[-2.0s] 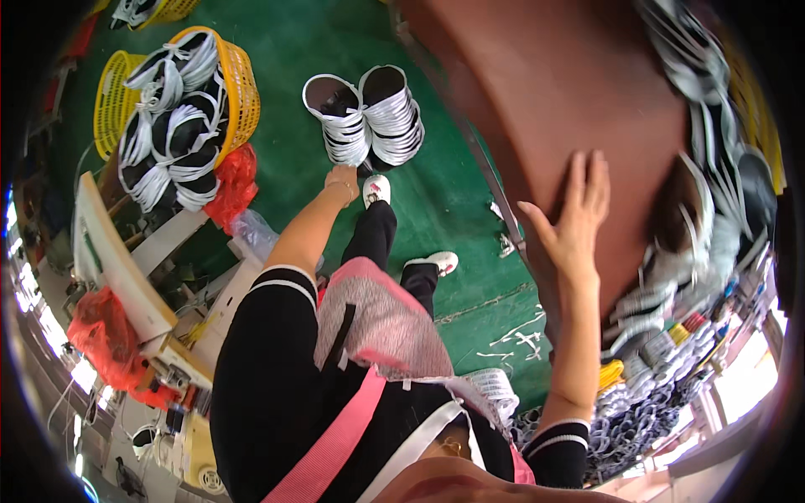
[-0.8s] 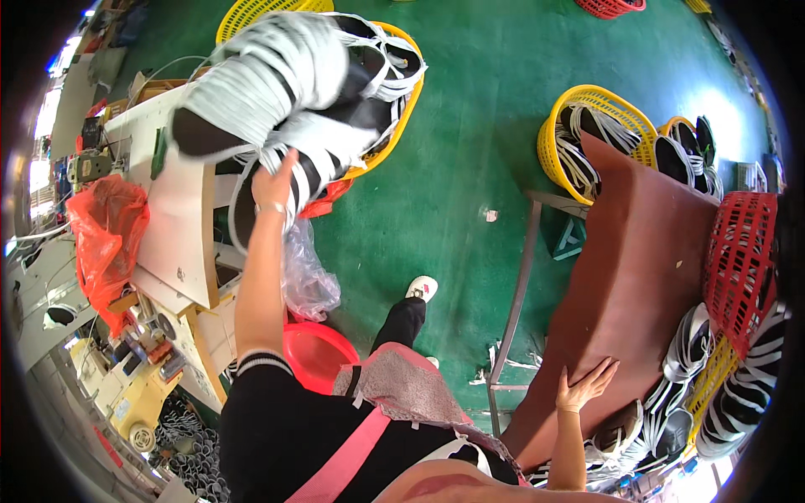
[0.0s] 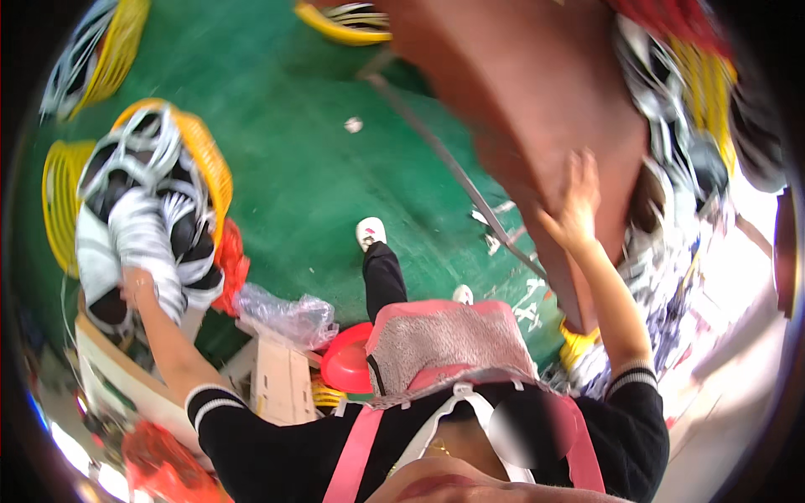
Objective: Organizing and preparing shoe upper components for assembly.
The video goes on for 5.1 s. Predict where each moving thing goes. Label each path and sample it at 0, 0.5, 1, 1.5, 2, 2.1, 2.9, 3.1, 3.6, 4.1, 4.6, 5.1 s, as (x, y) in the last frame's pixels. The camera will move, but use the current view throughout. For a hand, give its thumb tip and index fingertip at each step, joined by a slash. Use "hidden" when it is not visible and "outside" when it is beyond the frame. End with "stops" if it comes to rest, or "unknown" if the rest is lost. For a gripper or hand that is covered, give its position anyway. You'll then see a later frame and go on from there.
large tied bundle of black shoe uppers: (130, 249) (133, 276) (133, 276) (133, 276) (133, 276) (133, 276) (133, 276) (133, 276) (133, 276) (133, 276) hidden hidden
small tied bundle of black and white shoe uppers: hidden hidden (558, 218) (558, 218) (558, 218) (558, 218) (608, 260) (655, 271) (598, 250) (639, 249) stops
stack of black white-edged shoe uppers: hidden (582, 226) (582, 226) (582, 226) (582, 226) (582, 226) (578, 258) (600, 261) (698, 210) (670, 132) (652, 120) (706, 153)
white fabric tie strip: hidden hidden hidden hidden hidden hidden hidden hidden (687, 198) (670, 135) (693, 139) (713, 144)
left hand: (134, 282)/(123, 280) (483, 274)/(490, 255) (597, 283)/(613, 269) (598, 271)/(606, 261) (579, 254)/(579, 244) (566, 238)/(567, 223) (612, 272)/(610, 257) (645, 274)/(655, 274) (599, 201)/(594, 204) (683, 159)/(688, 151) (653, 130)/(646, 130) (716, 151)/(709, 131)
right hand: (535, 202)/(565, 150) (513, 310)/(506, 286) (551, 337)/(552, 330) (564, 314)/(562, 311) (576, 253)/(577, 252) (575, 244)/(581, 246) (581, 277)/(580, 275) (606, 268)/(604, 265) (697, 236)/(699, 234) (671, 173)/(672, 170) (688, 146)/(679, 134) (693, 137)/(690, 138)

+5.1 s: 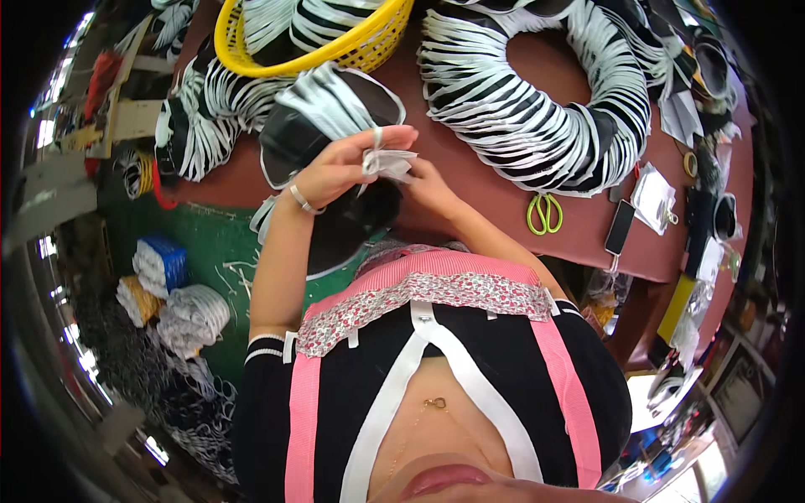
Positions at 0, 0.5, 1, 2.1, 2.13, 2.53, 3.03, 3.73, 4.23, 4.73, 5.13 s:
stack of black white-edged shoe uppers: (330, 157) (360, 150) (364, 156) (340, 169) (337, 172) (333, 178) (349, 176) (320, 201) (397, 171) (380, 175) (381, 181)
white fabric tie strip: (385, 162) (390, 182) (395, 184) (466, 136) (481, 134) hidden hidden (478, 169) stops
left hand: (377, 180)/(404, 131) (379, 193)/(398, 143) (393, 202)/(407, 164) (370, 210)/(362, 196) (364, 214)/(358, 201) (342, 220)/(335, 219) (316, 218)/(329, 213) (279, 227)/(304, 215) (381, 247)/(381, 223) (379, 240)/(371, 219) (309, 230)/(319, 220)
right hand: (395, 169)/(383, 163) (397, 174)/(396, 172) (426, 168)/(418, 166) (627, 111)/(614, 103) (643, 107)/(631, 92) (588, 42)/(608, 38) (307, 204)/(339, 167) (328, 196)/(334, 207) (434, 207)/(421, 207) (421, 197)/(420, 197) (407, 202)/(409, 205)

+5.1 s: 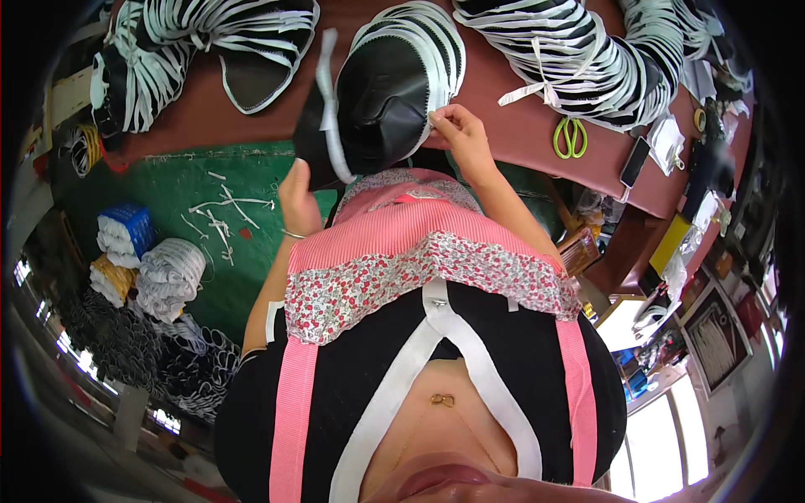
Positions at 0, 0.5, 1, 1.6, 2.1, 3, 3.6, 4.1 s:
stack of black white-edged shoe uppers: (396, 91) (401, 86) (404, 80) (403, 84) (409, 74) (417, 73) (420, 67) (393, 80)
handful of black white-edged shoe uppers: (322, 119) (318, 143) (363, 130) (331, 142) (346, 135) (357, 119) (369, 109) (325, 147)
left hand: (311, 160)/(320, 145) (333, 181)/(329, 157) (392, 183)/(385, 163) (344, 185)/(338, 158) (356, 195)/(351, 162) (383, 185)/(377, 165) (394, 177)/(379, 161) (343, 185)/(342, 168)
right hand: (433, 117)/(432, 120) (434, 113)/(441, 108) (418, 116)/(430, 105) (433, 102)/(437, 97) (425, 101)/(432, 97) (440, 94)/(435, 100) (449, 83)/(446, 92) (413, 61)/(416, 47)

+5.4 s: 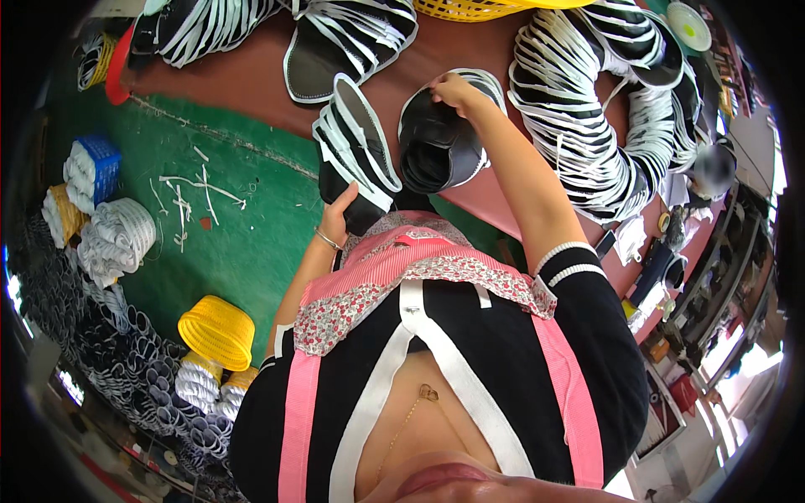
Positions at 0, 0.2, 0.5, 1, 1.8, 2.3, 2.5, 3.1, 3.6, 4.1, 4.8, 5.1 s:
stack of black white-edged shoe uppers: (447, 130) (453, 126) (458, 125) (444, 123) (446, 129) (450, 168) (467, 188) (455, 208) (486, 201) (562, 206) (595, 222) (587, 236)
handful of black white-edged shoe uppers: (356, 151) (385, 154) (384, 156) (376, 157) (390, 136) (390, 92) (442, 90) (460, 101) stops
left hand: (352, 187)/(356, 174) (396, 211)/(394, 187) (392, 204)/(392, 189) (356, 198)/(364, 188) (371, 208)/(366, 185) (369, 157)/(365, 134) (417, 133)/(403, 111) (457, 241)/(471, 218) (464, 153)/(486, 175) (506, 229)/(505, 215) (541, 272)/(545, 241) (535, 276)/(539, 245)
right hand: (427, 99)/(431, 96) (480, 123)/(485, 123) (470, 149)/(480, 138) (482, 146)/(488, 143) (493, 143)/(483, 143) (479, 176)/(475, 174) (502, 203)/(490, 195) (463, 164)/(478, 154) (527, 229)/(511, 208) (586, 229)/(577, 218) (615, 239)/(610, 232) (623, 245)/(632, 220)

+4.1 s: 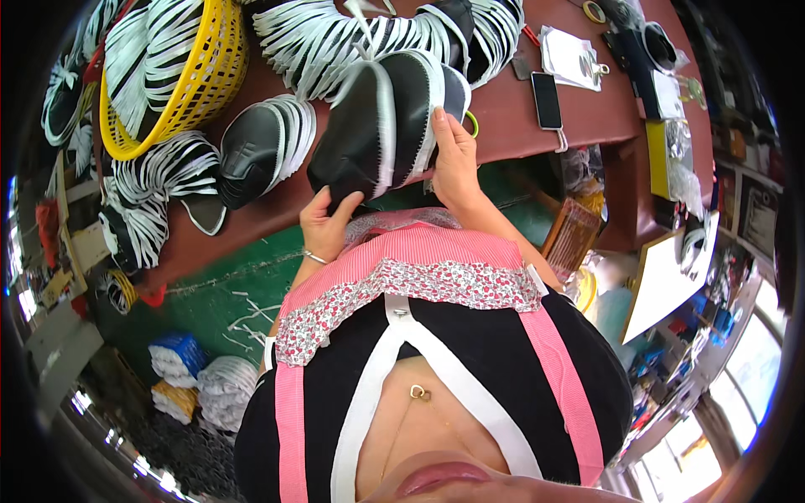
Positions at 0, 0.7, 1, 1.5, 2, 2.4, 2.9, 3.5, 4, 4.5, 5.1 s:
stack of black white-edged shoe uppers: (387, 126) (435, 100) (416, 127) (240, 187) (266, 141) (338, 173) (336, 187) (334, 190) (322, 195) (304, 227) (309, 211)
few nested black shoe uppers: hidden hidden hidden hidden hidden hidden hidden hidden hidden (288, 144) (230, 167)
left hand: (359, 197)/(350, 187) (430, 200)/(404, 170) (408, 215)/(390, 183) (267, 247)/(257, 220) (273, 211)/(265, 190) (248, 176)/(285, 166) (263, 192)/(289, 188) (262, 202)/(284, 195) (258, 210)/(278, 202) (259, 234)/(273, 225) (264, 233)/(279, 223)
right hand: (440, 115)/(421, 116) (491, 86)/(473, 87) (474, 85)/(465, 52) (364, 154)/(354, 150) (301, 150)/(304, 151) (311, 205)/(315, 167) (304, 186)/(305, 191) (310, 201)/(312, 193) (318, 204)/(318, 194) (258, 176)/(266, 160) (296, 214)/(298, 213)

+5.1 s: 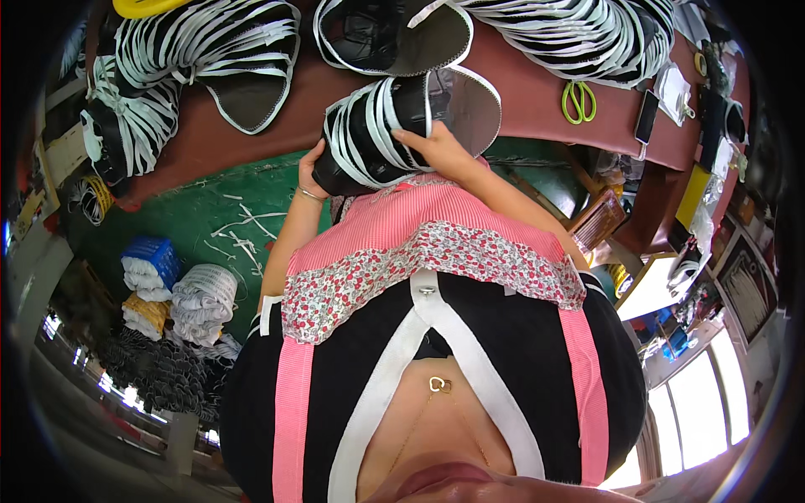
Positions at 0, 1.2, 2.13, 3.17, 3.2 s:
stack of black white-edged shoe uppers: (400, 130) (379, 133) (385, 130) (397, 136) (396, 135)
few nested black shoe uppers: hidden (502, 125) (458, 34) (439, 44) (439, 44)
left hand: (321, 141)/(345, 133) (317, 135)/(350, 125) (318, 149)/(336, 138) (312, 156)/(336, 145) (311, 156)/(336, 146)
right hand: (400, 133)/(393, 129) (496, 141)/(499, 132) (369, 47)/(398, 17) (396, 152)/(393, 158) (399, 153)/(396, 160)

